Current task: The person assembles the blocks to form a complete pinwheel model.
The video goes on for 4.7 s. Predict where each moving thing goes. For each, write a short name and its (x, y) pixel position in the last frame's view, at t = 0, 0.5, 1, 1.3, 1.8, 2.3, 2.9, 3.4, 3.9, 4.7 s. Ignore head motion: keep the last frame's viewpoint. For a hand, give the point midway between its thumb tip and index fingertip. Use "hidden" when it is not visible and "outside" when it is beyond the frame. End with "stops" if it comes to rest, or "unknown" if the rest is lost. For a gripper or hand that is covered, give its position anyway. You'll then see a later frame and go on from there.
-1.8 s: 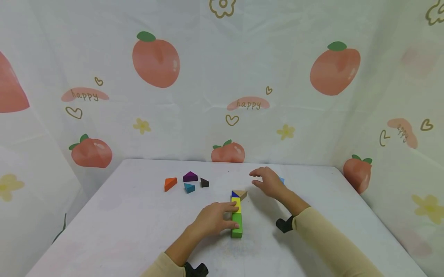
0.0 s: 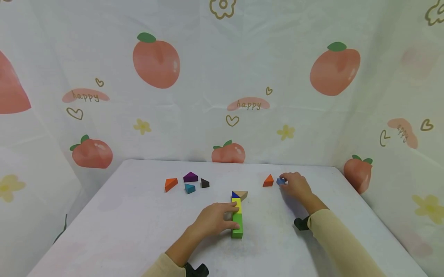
light blue triangular block: (281, 182) (281, 182) (282, 175) (278, 171) (266, 167) (255, 168) (245, 177) (242, 181) stops
right hand: (280, 183) (281, 182) (281, 175) (278, 171) (265, 167) (253, 169) (245, 177) (241, 180) (239, 182) (237, 182)

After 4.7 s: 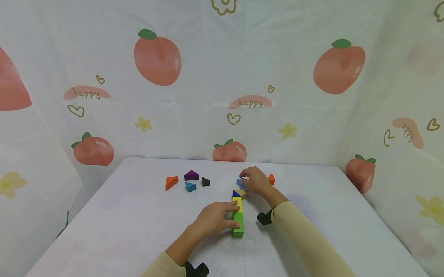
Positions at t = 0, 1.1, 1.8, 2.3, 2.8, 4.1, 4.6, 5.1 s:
right hand: (238, 181) (239, 183) (238, 186) (237, 187) (236, 188) (239, 184) (248, 175) (258, 174)

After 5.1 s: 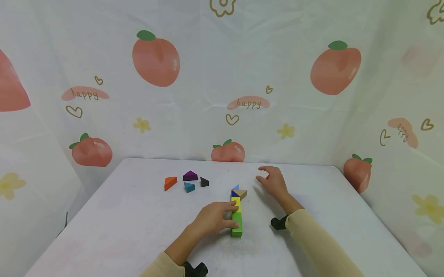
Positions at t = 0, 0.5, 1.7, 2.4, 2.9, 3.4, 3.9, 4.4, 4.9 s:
orange triangular block: (269, 179) (269, 179) (265, 182) (256, 177) (246, 176) (241, 178) (238, 179) stops
right hand: (257, 174) (262, 177) (264, 182) (253, 177) (244, 176) (239, 178) (236, 179) (240, 175) (237, 179)

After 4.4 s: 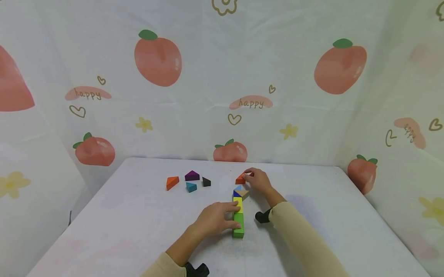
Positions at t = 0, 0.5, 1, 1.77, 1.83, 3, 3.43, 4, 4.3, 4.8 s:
right hand: (242, 176) (240, 179) (237, 181) (236, 183) stops

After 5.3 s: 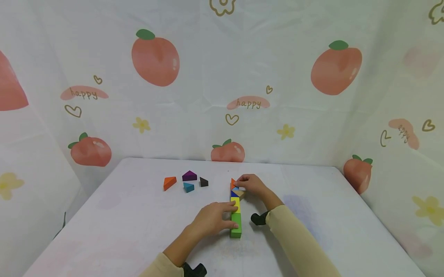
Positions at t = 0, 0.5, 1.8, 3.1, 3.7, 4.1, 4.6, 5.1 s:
right hand: (233, 185) (235, 184) (246, 196) (233, 212) stops

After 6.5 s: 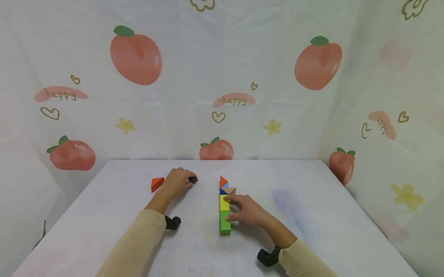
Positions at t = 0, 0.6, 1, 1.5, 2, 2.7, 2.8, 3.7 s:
dark brown triangular block: (193, 180) (195, 180) (199, 180) (202, 182) (202, 183) (204, 184) (205, 184) (210, 186)
left hand: (191, 183) (194, 182) (199, 182) (205, 183) (206, 187) (208, 188) stops

